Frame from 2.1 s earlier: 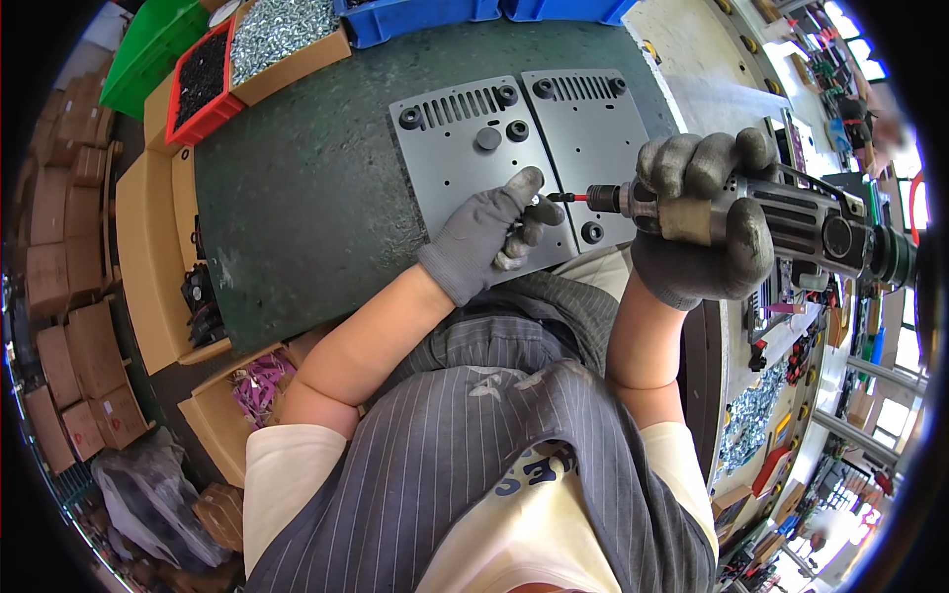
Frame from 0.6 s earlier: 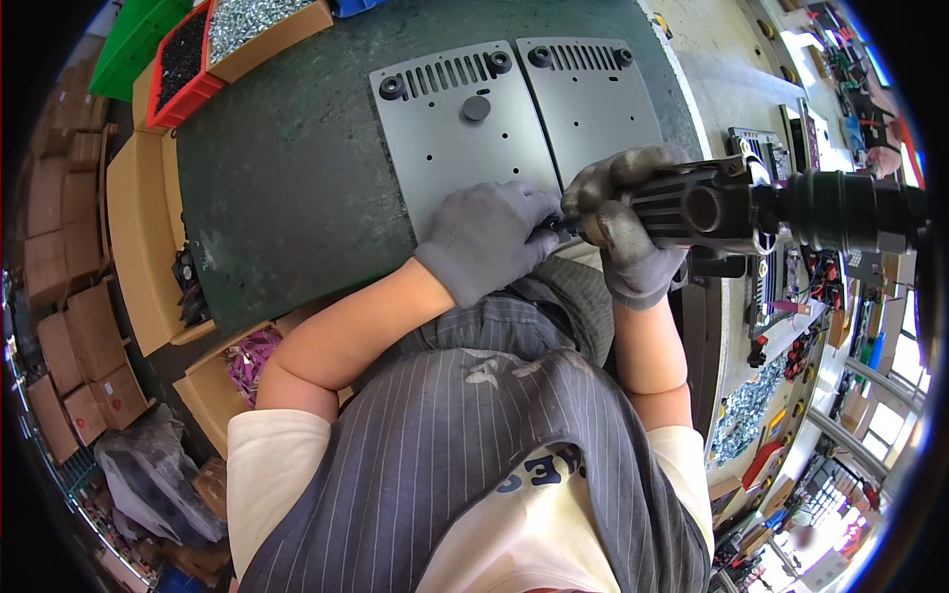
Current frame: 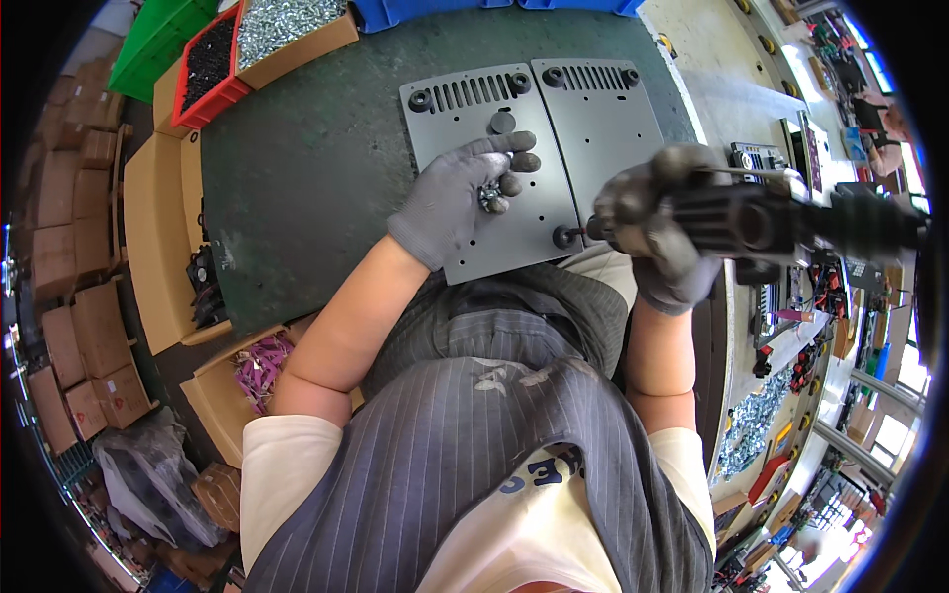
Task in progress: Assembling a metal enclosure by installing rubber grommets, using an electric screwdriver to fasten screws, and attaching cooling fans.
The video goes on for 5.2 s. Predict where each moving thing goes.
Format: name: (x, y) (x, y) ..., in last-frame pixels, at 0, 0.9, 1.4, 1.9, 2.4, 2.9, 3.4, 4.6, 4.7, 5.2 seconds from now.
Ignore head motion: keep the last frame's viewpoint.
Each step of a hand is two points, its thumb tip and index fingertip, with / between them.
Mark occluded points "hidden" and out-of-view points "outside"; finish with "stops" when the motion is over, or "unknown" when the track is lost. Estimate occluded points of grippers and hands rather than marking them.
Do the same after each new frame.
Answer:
pneumatic screwdriver: (734, 222) (779, 241) (748, 231) (672, 242) (559, 193) (563, 199) (455, 206) (501, 173) stops
black rubber foot: (503, 123) (482, 150) (474, 162) (443, 257) (462, 263) (457, 260) (463, 264) stops
left hand: (509, 156)/(532, 147) (546, 161)/(542, 133) (488, 155)/(475, 142) (454, 268)/(454, 234) (477, 277)/(464, 248) (474, 273)/(464, 244) (392, 136)/(436, 162) (219, 84)/(206, 73) (225, 78)/(213, 70) (197, 59)/(207, 51)
right hand: (651, 214)/(683, 154) (774, 254)/(776, 170) (736, 238)/(726, 151) (615, 251)/(619, 164) (447, 258)/(469, 192) (468, 257)/(474, 202) (487, 198)/(457, 156) (518, 194)/(486, 166) stops

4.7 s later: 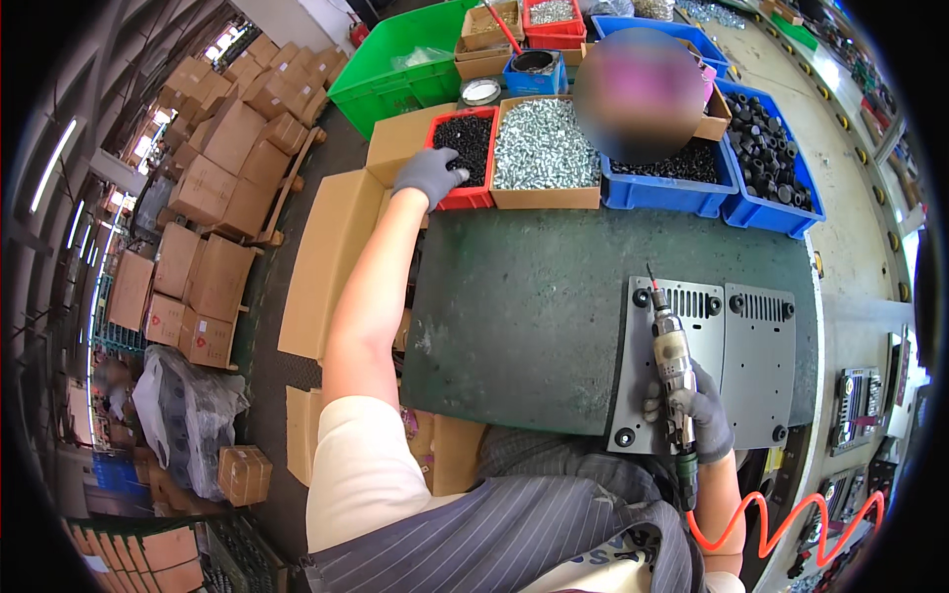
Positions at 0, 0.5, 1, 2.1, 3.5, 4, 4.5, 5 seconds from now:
pneumatic screwdriver: (675, 378) (674, 381) (714, 409) (692, 535) (704, 528) (683, 479) (683, 480) (709, 482)
black rubber foot: (698, 436) (698, 436) (698, 436) (698, 436) (698, 436) (698, 436) (698, 436) (727, 393)
black rubber foot: (624, 437) (624, 437) (624, 437) (624, 437) (624, 437) (624, 437) (624, 437) (654, 441)
left hand: (466, 171)/(455, 153) (448, 138)/(456, 134) (610, 272)/(630, 263) (675, 339)/(696, 324) (685, 359)/(699, 360) (665, 347)/(676, 363) (606, 450)/(605, 443) (615, 465)/(604, 448)
right hand: (682, 399)/(665, 363) (681, 404)/(664, 368) (711, 466)/(696, 397) (670, 572)/(690, 522) (685, 560)/(702, 508) (667, 525)/(681, 454) (674, 530)/(672, 470) (703, 535)/(701, 470)

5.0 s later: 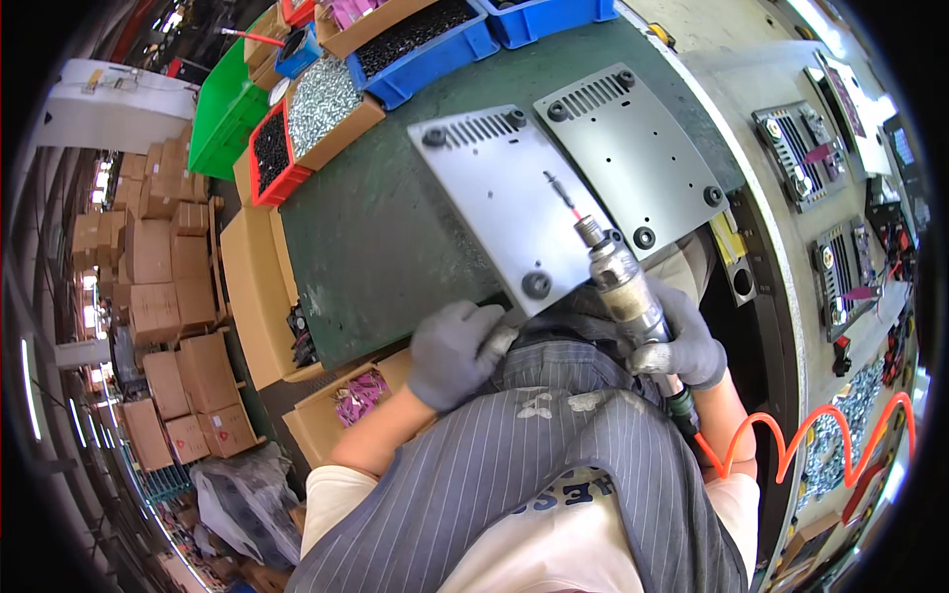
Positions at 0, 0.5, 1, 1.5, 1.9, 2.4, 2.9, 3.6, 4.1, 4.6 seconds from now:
pneumatic screwdriver: (630, 299) (708, 336) (706, 318) (697, 322) (674, 323) (698, 352) (783, 359) (816, 289) stops
gray L-shaped metal panel: (512, 208) (561, 161) (572, 146) (576, 144) (535, 165) (535, 165) (535, 165) (539, 167) (510, 203) (483, 207)
gray L-shaped metal panel: (630, 156) (630, 156) (630, 156) (630, 156) (630, 156) (630, 156) (630, 156) (630, 156) (640, 155) (647, 186)
black rubber foot: (592, 193) (593, 133) (591, 134) (590, 128) (583, 126) hidden hidden hidden hidden hidden
left hand: (514, 327)/(498, 316) (555, 190)/(512, 171) (579, 190)/(547, 163) (571, 187)/(539, 160) (395, 107)/(418, 99) (254, 159)/(251, 156) (367, 193)/(370, 175) (455, 269)/(445, 244) (436, 277)/(416, 257) (466, 294)/(453, 259)
right hand: (644, 365)/(614, 290) (694, 401)/(664, 326) (669, 387)/(641, 308) (653, 375)/(639, 291) (667, 397)/(659, 306) (719, 377)/(713, 329) (766, 346)/(761, 345) (700, 304)/(678, 295) (645, 259)/(633, 252) (732, 312)/(739, 245)

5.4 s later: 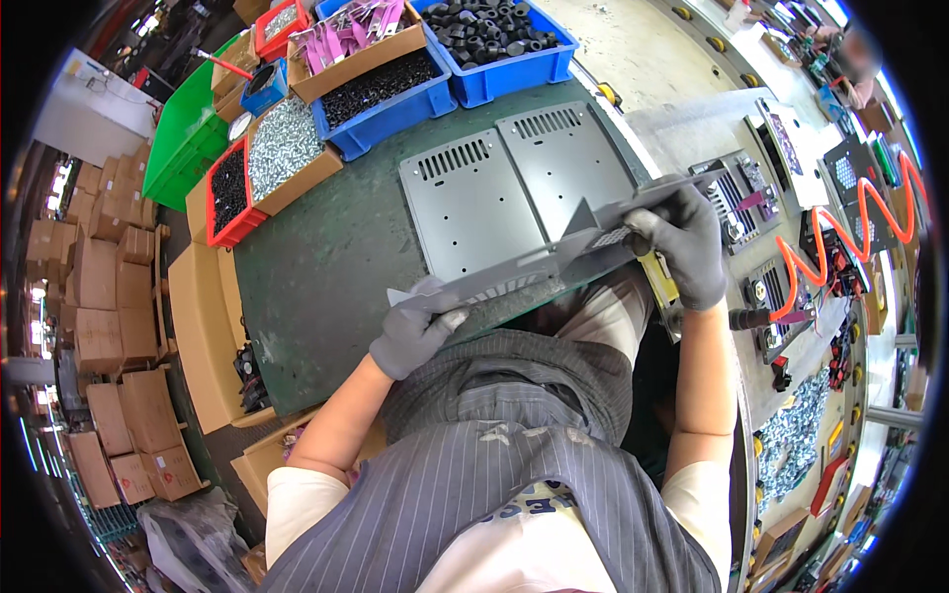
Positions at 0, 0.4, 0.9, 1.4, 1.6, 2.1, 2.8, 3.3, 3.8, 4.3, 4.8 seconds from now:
gray L-shaped metal panel: (474, 237) (474, 227) (529, 265) (529, 265) (529, 265) (529, 265) (529, 265) (529, 265) (529, 265) (529, 265) (510, 243)
gray L-shaped metal panel: (581, 185) (590, 184) (590, 184) (590, 184) (590, 184) (603, 199) (605, 219) (615, 224) (600, 199) (589, 185) (589, 185)
red rocker switch: hidden hidden (783, 388) (716, 326) (689, 264) (689, 206) (670, 187) (669, 177) (664, 172) (681, 189) (681, 189)
red rocker switch: hidden hidden (790, 364) (790, 364) (790, 364) (790, 364) (790, 364) (790, 364) (790, 364) (799, 391) (574, 277)
left hand: (467, 317)/(466, 304) (404, 304)/(397, 269) (401, 169)/(420, 135) (681, 300)/(747, 256) (684, 276)/(738, 237) (678, 191)/(672, 144) (674, 204)/(643, 176) (675, 190)/(642, 172) (675, 184)/(638, 169) (612, 130)/(571, 134) (502, 282)/(493, 260)
right hand: (639, 218)/(638, 193) (722, 315)/(747, 284) (776, 392)/(796, 383) (753, 367)/(735, 288) (737, 303)/(715, 235) (707, 229)/(715, 189) (685, 210)/(714, 185) (683, 193)/(695, 159) (798, 359)/(819, 344) (794, 396)/(813, 385) (592, 307)/(613, 275)

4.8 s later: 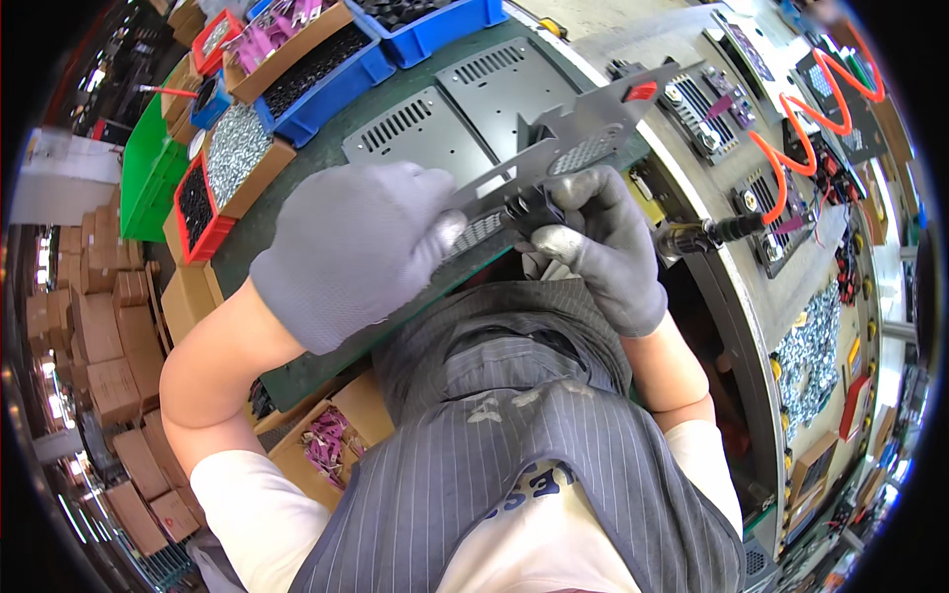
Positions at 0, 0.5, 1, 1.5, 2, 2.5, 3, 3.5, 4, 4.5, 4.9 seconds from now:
gray L-shaped metal panel: (452, 185) (434, 153) (427, 143) (436, 206) stops
red rocker switch: (531, 208) (506, 195) (496, 175) (486, 184) stops
black cooling fan: hidden hidden hidden hidden hidden hidden hidden (192, 324) (461, 103) (508, 116) (508, 116)
black cooling fan: hidden hidden hidden hidden hidden hidden hidden (217, 346) (437, 148) (431, 195) (431, 195)
left hand: (446, 226)/(434, 206) (492, 249)/(438, 208) (483, 217)/(440, 204) (292, 172)/(307, 157) (232, 356)/(235, 358) (249, 377)/(247, 376) (268, 310)/(249, 300) (198, 335)/(190, 330) (418, 114)/(419, 101) (382, 144)/(365, 112) (341, 71)/(339, 55)
right hand: (553, 235)/(572, 197) (515, 220)/(537, 186) (525, 197)/(538, 149) (604, 142)/(572, 91) (691, 86)/(685, 60) (721, 126)/(710, 116) (711, 132)/(706, 116) (680, 153)/(685, 132) (659, 146)/(653, 132) (644, 161)/(640, 144) (642, 163)/(640, 145)

